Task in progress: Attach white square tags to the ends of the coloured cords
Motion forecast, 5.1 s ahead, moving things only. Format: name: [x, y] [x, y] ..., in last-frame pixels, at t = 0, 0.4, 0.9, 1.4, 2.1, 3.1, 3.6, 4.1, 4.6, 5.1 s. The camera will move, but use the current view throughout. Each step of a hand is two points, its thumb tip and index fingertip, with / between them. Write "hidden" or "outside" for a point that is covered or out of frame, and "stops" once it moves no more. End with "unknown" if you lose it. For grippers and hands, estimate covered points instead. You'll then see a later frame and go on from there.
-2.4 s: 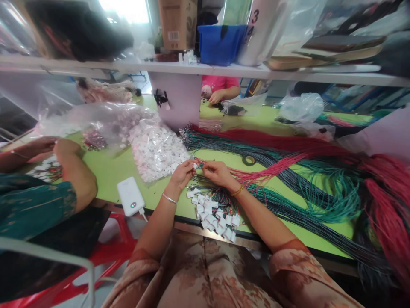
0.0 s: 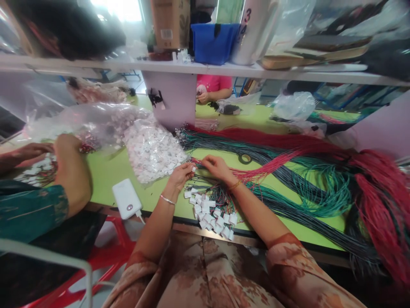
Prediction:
white square tag: [193, 169] [192, 168] [192, 167] [193, 166] [196, 167] [236, 208] hidden hidden hidden hidden
white square tag: hidden hidden hidden hidden hidden hidden hidden [185, 159] [194, 165] [196, 166]
left hand: [195, 167]/[195, 166] [193, 166]/[193, 165] [194, 164]/[193, 163] [194, 164]/[194, 162] [197, 164]/[196, 163] [240, 216]/[248, 206] [180, 167]/[183, 167] [190, 160]/[189, 158] [196, 161]/[195, 164] [198, 161]/[195, 169]
right hand: [203, 163]/[203, 166] [204, 159]/[203, 161] [196, 153]/[195, 155] [200, 165]/[205, 169] [198, 165]/[203, 170] [200, 177]/[200, 179] [200, 169]/[200, 172] stops

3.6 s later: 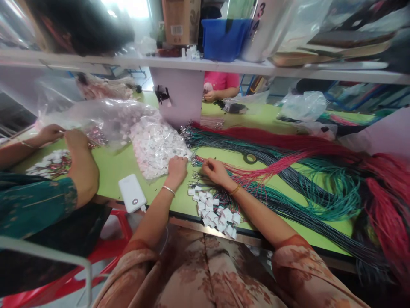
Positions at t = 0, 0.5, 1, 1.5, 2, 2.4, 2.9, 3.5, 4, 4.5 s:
white square tag: hidden [190, 157] [199, 164] [201, 164] [200, 165] [197, 163] [200, 166] [201, 165] [201, 165] [199, 167]
left hand: [185, 165]/[187, 165] [196, 159]/[195, 156] [202, 159]/[200, 162] [204, 159]/[200, 168] [204, 162]/[200, 169] [201, 163]/[198, 165] [202, 165]/[200, 165] [202, 164]/[200, 162] [204, 163]/[202, 162] [202, 166]/[201, 166]
right hand: [205, 168]/[205, 170] [205, 165]/[206, 168] [207, 168]/[208, 170] [205, 168]/[207, 171] [207, 164]/[209, 169] [214, 163]/[213, 165] [201, 155]/[201, 156] [209, 165]/[213, 170] [206, 167]/[208, 170] [209, 158]/[210, 160]

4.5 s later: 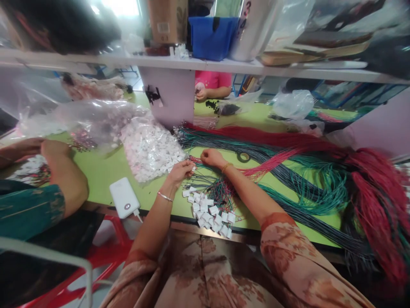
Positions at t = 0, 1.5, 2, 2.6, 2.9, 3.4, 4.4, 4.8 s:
white square tag: [193, 168] [196, 165] [197, 165] [222, 196] [238, 216] stops
left hand: [196, 166]/[195, 166] [198, 163]/[196, 163] [199, 163]/[198, 164] [254, 226]/[259, 224] [191, 166]/[193, 166] [177, 152]/[170, 146] [193, 157]/[193, 155] [192, 157]/[192, 158]
right hand: [204, 158]/[204, 160] [200, 165]/[203, 168] [200, 166]/[203, 169] [200, 175]/[201, 175] [200, 176]/[200, 176] [204, 171]/[204, 173] [201, 159]/[202, 163] [199, 161]/[203, 166]

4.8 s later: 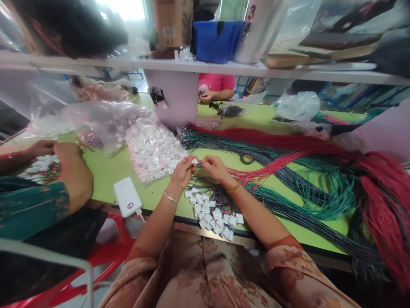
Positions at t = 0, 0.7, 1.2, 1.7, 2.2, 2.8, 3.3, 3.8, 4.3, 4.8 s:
white square tag: [195, 162] [196, 164] [194, 164] [192, 164] [194, 165] [190, 169] [191, 170] [192, 170] [194, 167] [194, 167]
left hand: [195, 159]/[195, 159] [197, 165]/[198, 162] [195, 162]/[196, 160] [193, 161]/[195, 160] [197, 163]/[197, 162] [194, 167]/[194, 167] [194, 166]/[195, 167] [196, 167]/[196, 168] [195, 164]/[194, 164] [195, 165]/[195, 164]

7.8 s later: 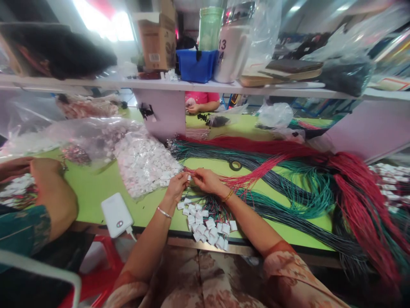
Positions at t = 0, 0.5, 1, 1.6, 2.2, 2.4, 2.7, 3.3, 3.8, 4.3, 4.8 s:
left hand: [191, 176]/[191, 176] [220, 202]/[224, 200] [180, 181]/[181, 182] [189, 171]/[190, 169] [193, 174]/[192, 173] [193, 174]/[192, 174] [192, 178]/[189, 179] [192, 175]/[190, 176] stops
right hand: [195, 180]/[196, 182] [197, 174]/[198, 178] [195, 184]/[194, 186] [196, 175]/[198, 179] [195, 176]/[198, 181] [194, 178]/[197, 182] [197, 175]/[198, 178] [204, 171]/[204, 173] [193, 169]/[195, 171] [199, 177]/[200, 178] [199, 179]/[199, 179]

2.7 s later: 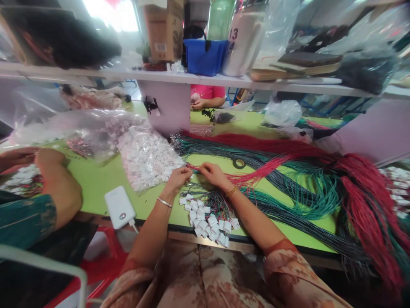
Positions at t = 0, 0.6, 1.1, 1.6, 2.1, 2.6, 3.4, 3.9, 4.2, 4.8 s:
right hand: [200, 171]/[201, 175] [207, 168]/[207, 170] [196, 166]/[198, 168] [202, 174]/[203, 175] [202, 175]/[202, 175] [201, 174]/[203, 178] [209, 159]/[210, 159] [206, 151]/[205, 152] [185, 153]/[184, 155] [204, 171]/[204, 172]

